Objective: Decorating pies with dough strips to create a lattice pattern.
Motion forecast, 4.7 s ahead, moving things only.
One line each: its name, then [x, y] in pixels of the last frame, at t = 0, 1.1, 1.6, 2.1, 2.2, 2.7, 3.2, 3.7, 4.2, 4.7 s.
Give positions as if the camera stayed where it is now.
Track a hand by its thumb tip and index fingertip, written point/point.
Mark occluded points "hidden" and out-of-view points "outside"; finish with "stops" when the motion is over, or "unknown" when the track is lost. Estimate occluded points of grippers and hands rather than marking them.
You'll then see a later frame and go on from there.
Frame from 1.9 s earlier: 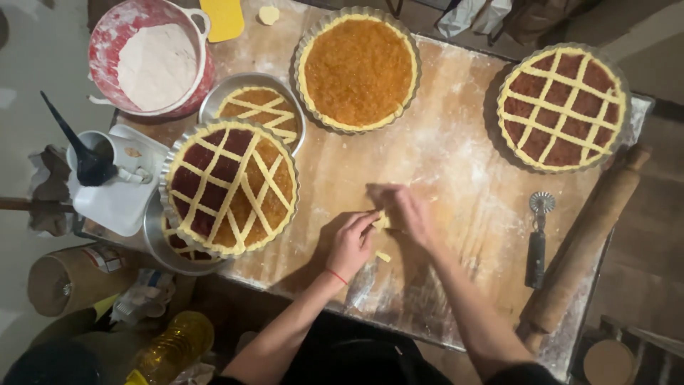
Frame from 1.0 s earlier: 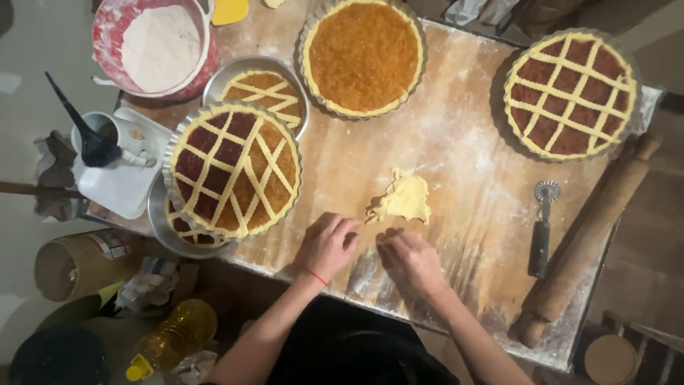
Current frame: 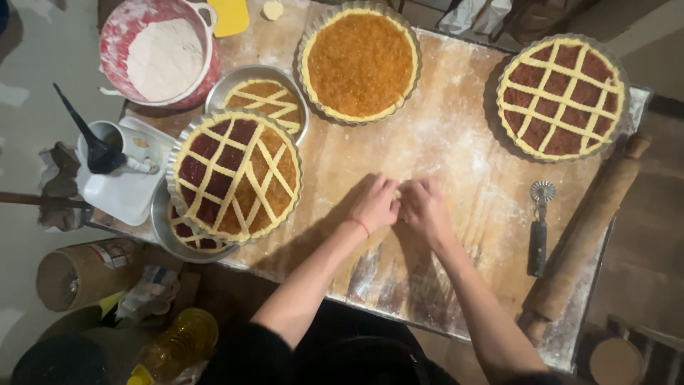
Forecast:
pale yellow pastry dough: [398, 199] [402, 225] [412, 232] [405, 237] [408, 243] [389, 238] [399, 229] [409, 221] [419, 212] [409, 239]
left hand: [396, 202]/[396, 187] [392, 245]/[385, 215] [399, 254]/[394, 237] [394, 253]/[390, 236] [394, 255]/[392, 240] [380, 246]/[385, 235] [368, 236]/[372, 227] [353, 229]/[356, 221] [358, 225]/[363, 215] [391, 249]/[392, 229]
right hand: [407, 199]/[404, 186] [428, 240]/[422, 218] [436, 230]/[426, 205] [426, 229]/[419, 213] [429, 242]/[422, 223] [405, 261]/[405, 240] [375, 241]/[390, 215] [408, 155]/[427, 127] [362, 194]/[392, 164] [400, 275]/[401, 255]

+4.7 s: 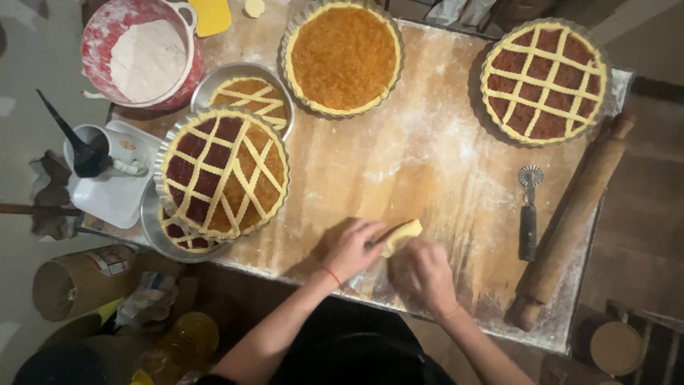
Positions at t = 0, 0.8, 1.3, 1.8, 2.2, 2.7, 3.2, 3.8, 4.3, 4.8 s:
pale yellow pastry dough: [402, 234] [407, 220] [425, 232] [444, 231] stops
wooden rolling pin: [577, 220] [567, 219] [627, 238] [471, 274] [458, 272] [460, 265] [451, 256] [453, 212] [457, 250] [441, 294]
black-handled pastry cutter wheel: [529, 213] [529, 213] [529, 213] [529, 213] [529, 213] [585, 190] [581, 182] stops
left hand: [384, 245]/[384, 225] [421, 269]/[433, 237] [438, 250]/[427, 214] [428, 274]/[434, 248] [399, 255]/[412, 231] [392, 261]/[394, 233] [404, 248]/[399, 217] [407, 151]/[397, 128] [394, 233]/[389, 202] [376, 281]/[387, 270]
right hand: [395, 270]/[393, 250] [537, 234]/[577, 228] [576, 272]/[617, 256] [475, 297]/[479, 263] [530, 242]/[553, 227] [574, 210]/[600, 197] [491, 244]/[504, 226] [499, 162]/[517, 145] [486, 237]/[504, 216] [471, 240]/[479, 210]

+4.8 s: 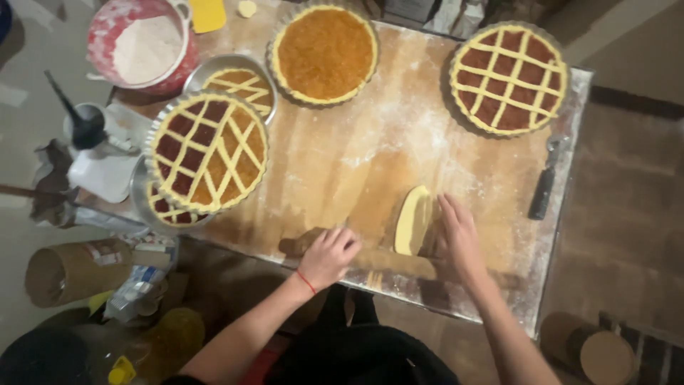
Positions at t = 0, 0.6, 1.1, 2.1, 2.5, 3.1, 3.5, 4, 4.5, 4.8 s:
pale yellow pastry dough: [413, 220] [405, 226] [407, 207] [407, 207] [407, 207] [407, 207] [408, 210] [402, 208] [307, 249] [261, 248]
wooden rolling pin: [399, 264] [356, 281] [371, 260] [409, 175] [410, 176] [403, 224] [393, 251] [395, 275] stops
left hand: [345, 259]/[356, 247] [315, 280]/[325, 263] [322, 263]/[335, 245] [364, 154]/[360, 137] [360, 174]/[360, 141] [341, 228]/[350, 202] [336, 259]/[343, 233] [374, 216]/[380, 205] [277, 214]/[322, 205] [220, 255]/[266, 234]
right hand: [438, 225]/[445, 196] [405, 205]/[406, 184] [454, 261]/[444, 237] [453, 188]/[477, 166] [447, 213]/[472, 190] [453, 240]/[474, 219] [435, 221]/[448, 220] [424, 215]/[436, 214] [302, 214]/[301, 188] [262, 70]/[253, 55]

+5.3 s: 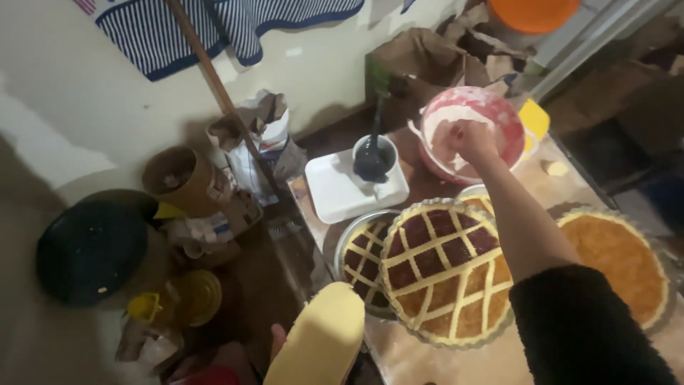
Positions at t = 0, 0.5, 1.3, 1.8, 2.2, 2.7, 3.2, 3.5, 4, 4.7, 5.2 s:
pale yellow pastry dough: [369, 380] [305, 322] outside outside outside stops
right hand: [446, 139]/[449, 133] [452, 116]/[455, 114] outside outside outside outside outside outside outside outside outside

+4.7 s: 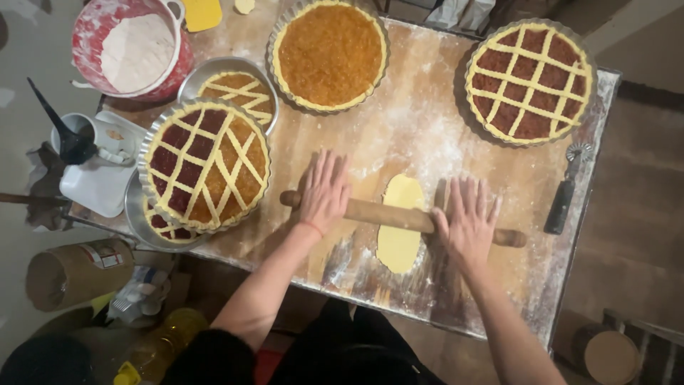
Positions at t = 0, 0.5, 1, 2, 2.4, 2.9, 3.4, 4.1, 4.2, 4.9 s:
wooden rolling pin: [401, 218] [406, 197] [411, 175] [401, 235] [391, 277] [391, 294] stops
left hand: [349, 185]/[344, 154] [358, 177]/[347, 144] [363, 137]/[357, 100] [357, 200]/[343, 168] [337, 283]/[341, 254] [364, 250]/[363, 240] [364, 251]/[369, 247] [380, 232]/[386, 231] [381, 234]/[385, 233] [384, 237]/[383, 231]
right hand: [435, 209]/[457, 179] [446, 185]/[468, 157] [451, 147]/[472, 118] [450, 216]/[470, 192] [427, 301]/[441, 273] [409, 251]/[417, 248] [406, 255]/[416, 257] [416, 258]/[428, 248] [412, 255]/[420, 246] [391, 243]/[398, 240]

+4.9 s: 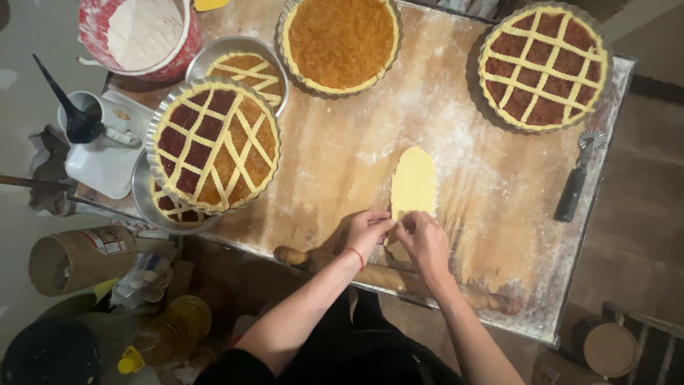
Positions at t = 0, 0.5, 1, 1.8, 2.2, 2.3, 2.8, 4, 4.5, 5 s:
pale yellow pastry dough: [413, 198] [426, 204] [426, 204] [439, 227] [437, 218] [424, 231] [419, 224] stops
wooden rolling pin: [397, 280] [397, 280] [397, 280] [397, 280] [397, 280] [397, 280] [397, 279] [415, 213] [414, 234] [417, 234]
left hand: [392, 221]/[391, 216] [392, 233]/[399, 222] [391, 232]/[397, 213] [444, 202]/[448, 194] [389, 206]/[390, 201] [365, 222]/[373, 218] [340, 275]/[348, 246] [364, 157]/[351, 125] [361, 209]/[355, 176] [359, 228]/[364, 200]
right hand: [400, 226]/[407, 223] [561, 278]/[569, 276] [566, 274]/[570, 270] [426, 234]/[441, 210] [477, 250]/[471, 231] [470, 267]/[463, 242] [457, 309]/[463, 278] [478, 192]/[503, 166] [470, 238]/[491, 211] [476, 261]/[484, 235]

